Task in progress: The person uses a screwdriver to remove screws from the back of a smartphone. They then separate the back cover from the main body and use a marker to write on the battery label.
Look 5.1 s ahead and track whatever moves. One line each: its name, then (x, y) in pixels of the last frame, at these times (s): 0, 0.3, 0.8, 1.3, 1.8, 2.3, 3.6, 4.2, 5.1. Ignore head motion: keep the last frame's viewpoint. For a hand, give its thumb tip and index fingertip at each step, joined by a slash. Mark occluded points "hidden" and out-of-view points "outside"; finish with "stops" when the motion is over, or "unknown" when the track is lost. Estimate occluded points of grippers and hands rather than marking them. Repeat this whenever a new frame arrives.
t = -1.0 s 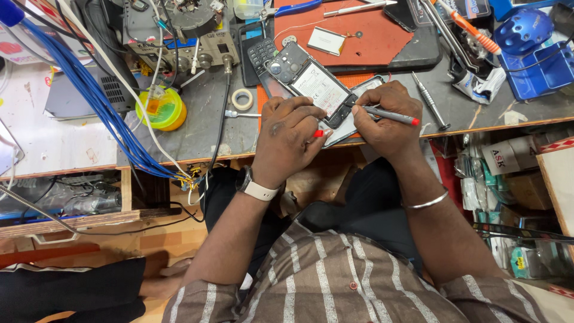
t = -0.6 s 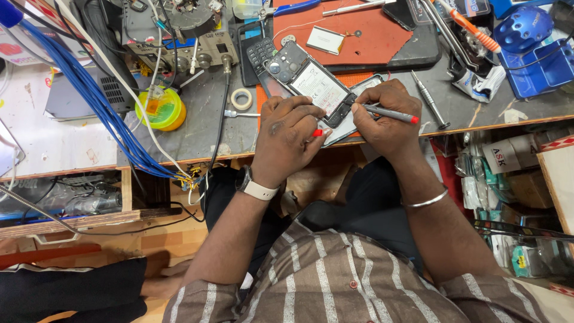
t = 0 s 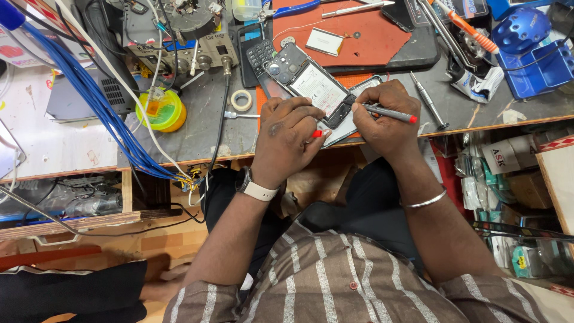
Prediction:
grey marker with red end: (384, 111) (384, 111) (383, 109) (384, 108) (380, 109) (380, 107) (381, 105) (374, 135) (332, 143)
red marker cap: (317, 134) (317, 133) (317, 134) (317, 135) (317, 134) (317, 134) (317, 134) (307, 126) (297, 136)
left hand: (326, 134)/(309, 137) (325, 135)/(310, 136) (327, 134)/(311, 136) (325, 135)/(310, 135) (326, 135)/(311, 137) (328, 134)/(310, 136) (326, 135)/(310, 136) (317, 128)/(303, 127) (319, 136)/(303, 126)
right hand: (357, 107)/(361, 104) (357, 106)/(361, 103) (358, 104)/(362, 101) (359, 102)/(363, 100) (354, 103)/(357, 100) (354, 103)/(360, 98) (358, 98)/(362, 95) (354, 124)/(355, 117) (316, 142)/(313, 137)

